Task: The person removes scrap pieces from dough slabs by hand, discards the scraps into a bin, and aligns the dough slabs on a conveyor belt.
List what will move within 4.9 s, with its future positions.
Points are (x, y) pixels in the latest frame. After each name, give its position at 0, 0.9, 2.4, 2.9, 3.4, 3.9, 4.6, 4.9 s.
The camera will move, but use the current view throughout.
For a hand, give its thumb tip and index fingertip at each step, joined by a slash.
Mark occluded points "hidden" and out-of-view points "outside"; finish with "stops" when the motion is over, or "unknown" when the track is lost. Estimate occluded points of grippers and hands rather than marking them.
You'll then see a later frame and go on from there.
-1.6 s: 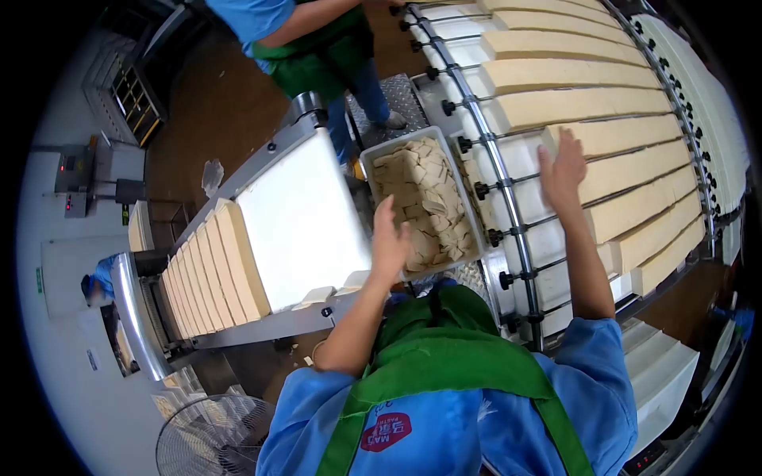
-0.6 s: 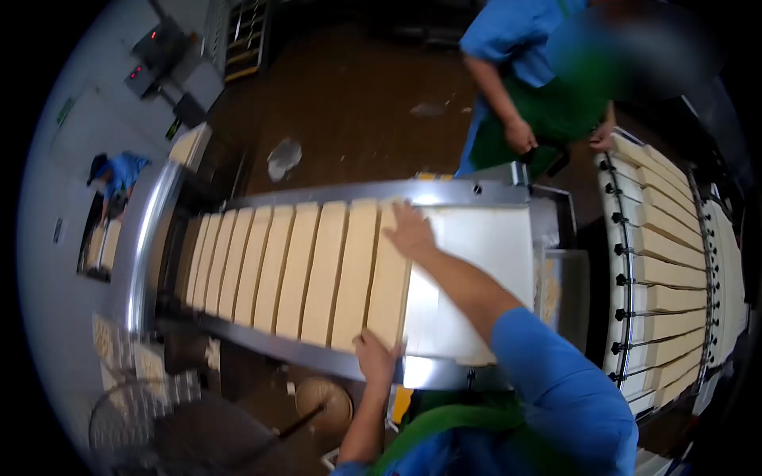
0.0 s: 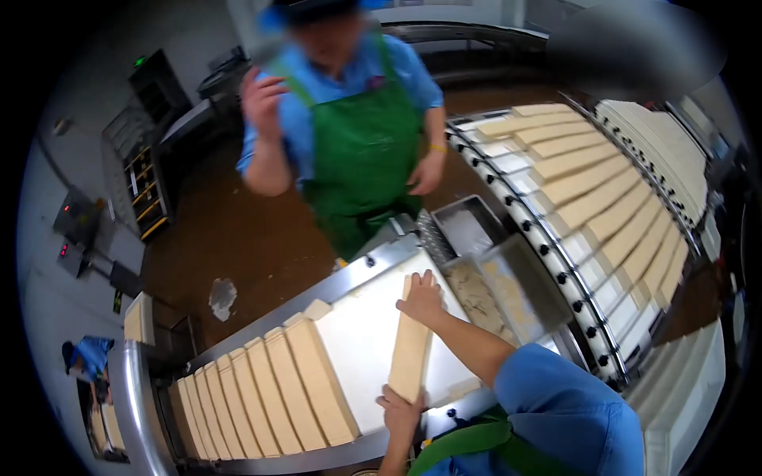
long pale dough slab: (412, 339) (648, 335) (660, 309) stops
long pale dough slab: (295, 390) hidden (319, 385) (317, 377) (369, 361) (542, 309) (599, 333) (622, 317)
left hand: (424, 396)/(389, 387) (615, 388)/(630, 366) (359, 430)/(327, 441) (358, 422)/(323, 423) (386, 415)/(354, 406) (511, 360)/(500, 330) unknown
right hand: (400, 303)/(417, 276) (648, 310)/(651, 310) (435, 359)/(425, 341) (299, 349)/(296, 322) (354, 326)/(366, 292) (573, 276)/(596, 262) (638, 288)/(640, 290) (641, 285)/(645, 282)

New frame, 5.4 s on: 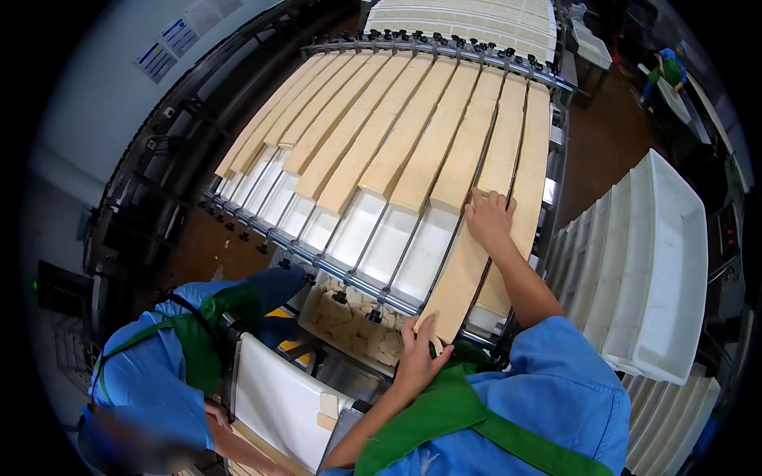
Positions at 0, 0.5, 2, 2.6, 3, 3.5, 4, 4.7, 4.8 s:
long pale dough slab: (458, 277) (460, 256) (472, 236) stops
long pale dough slab: (276, 461) (276, 461) (276, 461) (276, 461) (283, 440) (284, 435) (287, 430) (345, 346) (370, 330)
small dough scrap: (436, 345) (397, 339) hidden hidden hidden hidden hidden hidden hidden
left hand: (450, 348)/(431, 315) (399, 349)/(385, 321) (342, 389)/(340, 389) (326, 418)/(317, 413) outside (306, 473)/outside (307, 468)/(293, 472) (335, 410)/(300, 394) (352, 397)/(318, 377)
right hand: (467, 208)/(477, 191) (437, 337)/(425, 325) (437, 322)/(429, 317) (390, 348)/(380, 346) (293, 409)/(284, 404) (245, 440)/(234, 425) (241, 430)/(234, 409) (345, 301)/(373, 271) (385, 273)/(416, 246)

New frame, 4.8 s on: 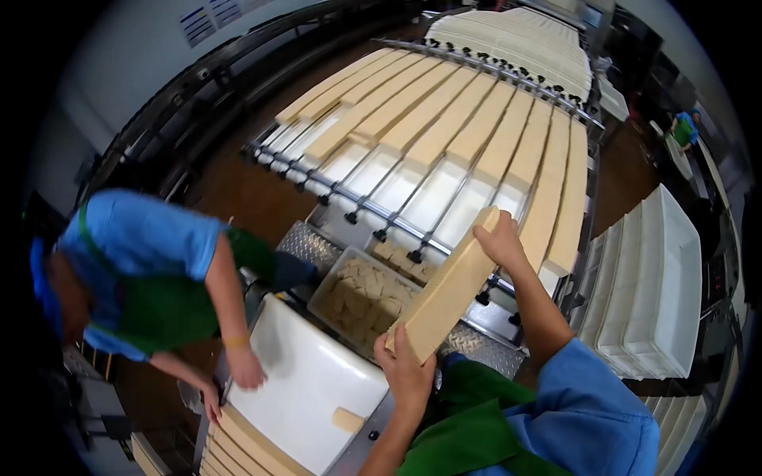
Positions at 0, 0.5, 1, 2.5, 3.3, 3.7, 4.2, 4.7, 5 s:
long pale dough slab: (446, 288) (500, 228) (512, 208) stops
small dough scrap: hidden (476, 271) (434, 287) hidden hidden hidden hidden hidden hidden
left hand: (429, 355)/(400, 326) (485, 280)/(476, 252) (438, 298)/(416, 274) (395, 368)/(388, 356) (395, 368)/(388, 357) (395, 367)/(394, 360) (401, 368)/(399, 361) (366, 433)/(358, 428) outside
right hand: (477, 228)/(499, 213) (503, 195)/(516, 185) (484, 279)/(480, 273) (484, 272)/(481, 268) (483, 269)/(478, 267) (479, 262)/(465, 254) (477, 251)/(473, 247) (447, 322)/(435, 323) (403, 396)/(398, 403)

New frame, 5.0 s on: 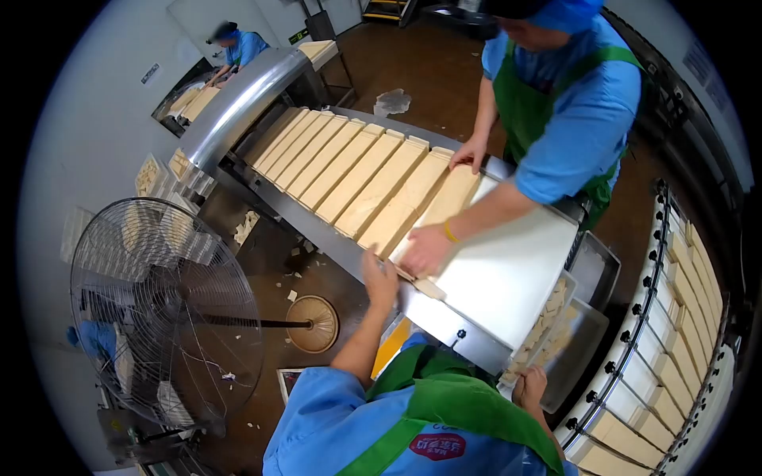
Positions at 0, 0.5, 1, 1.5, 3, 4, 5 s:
long pale dough slab: (407, 200) (410, 197) (408, 199) (507, 250) (633, 410) (639, 416) (639, 416)
long pale dough slab: (360, 176) (360, 176) (360, 176) (360, 176) (360, 176) (360, 176) (404, 194)
left hand: (390, 262)/(382, 248) (394, 256)/(372, 231) (397, 256)/(371, 229) (453, 300)/(452, 264) (612, 399)/(627, 390) (533, 355)/(539, 348) (380, 239)/(356, 224)
right hand: (520, 376)/(517, 372) (447, 232)/(452, 216) (420, 160)/(441, 150) (525, 220)/(552, 221) (645, 414)/(649, 417) (613, 380)/(615, 374) (436, 271)/(436, 264)

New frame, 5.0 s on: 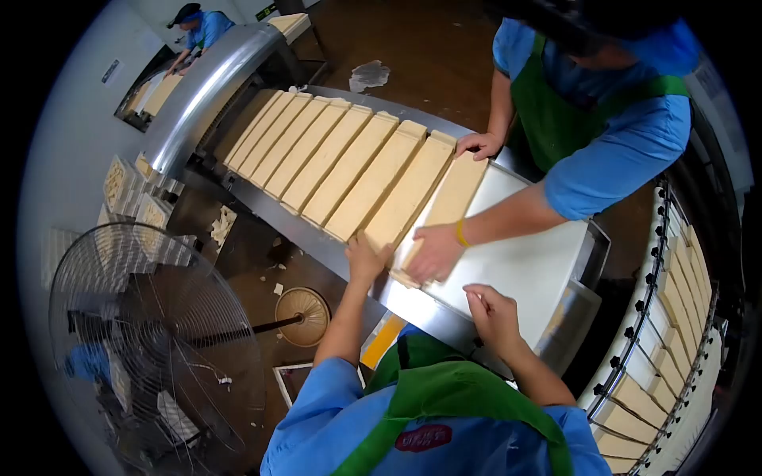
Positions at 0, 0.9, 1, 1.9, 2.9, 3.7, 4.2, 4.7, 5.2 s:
long pale dough slab: (411, 193) (426, 201) (454, 213) (652, 369) (666, 382) (661, 364) hidden hidden hidden
long pale dough slab: (375, 181) (375, 181) (375, 181) (375, 181) (375, 181) (420, 197) (423, 207) (536, 273) (648, 337)
left hand: (387, 247)/(357, 230) (398, 255)/(371, 228) (415, 265)/(396, 230) (621, 360)/(644, 335) (598, 341)/(606, 325) (405, 256)/(376, 231) (412, 259)/(382, 234) (489, 314)/(485, 276) (622, 336)/(645, 311)
right hand: (470, 299)/(468, 290) (443, 162)/(468, 155) (480, 175)/(506, 174) (654, 365)/(650, 375) (643, 348)/(654, 348) (476, 204)/(498, 186) (442, 158)/(462, 144) (562, 247)/(587, 255) (666, 343)/(664, 357)

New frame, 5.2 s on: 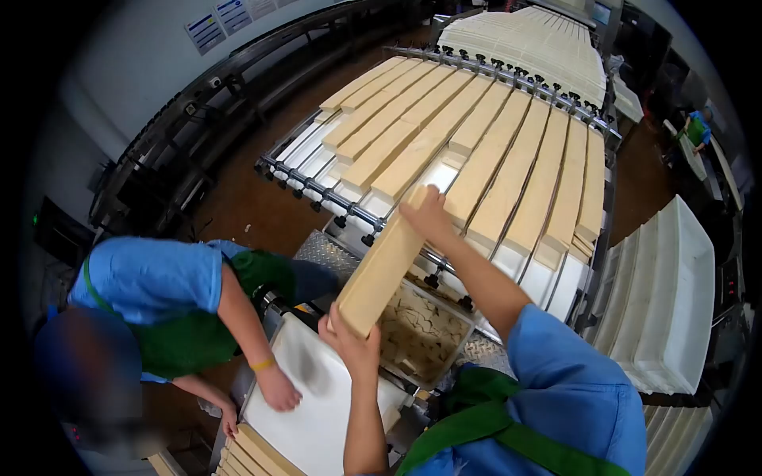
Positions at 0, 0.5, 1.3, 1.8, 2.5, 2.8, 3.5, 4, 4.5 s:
long pale dough slab: (383, 262) (414, 202) (436, 171) (431, 184) stops
small dough scrap: hidden (373, 250) (376, 266) hidden hidden hidden hidden hidden hidden
left hand: (369, 327)/(332, 305) (385, 258)/(364, 229) (377, 274)/(358, 260) (373, 362)/(355, 355) (363, 405)/(353, 396) (367, 445)/(341, 434) (398, 389)/(379, 375) (411, 391)/(402, 384) (409, 391)/(402, 386)
right hand: (401, 206)/(430, 188) (434, 164)/(444, 164) (396, 230)/(393, 229) (379, 267)/(370, 261) (352, 450)/(334, 442) (335, 429)/(319, 413) (557, 388)/(555, 391) (547, 342)/(544, 345) (576, 320)/(572, 321)

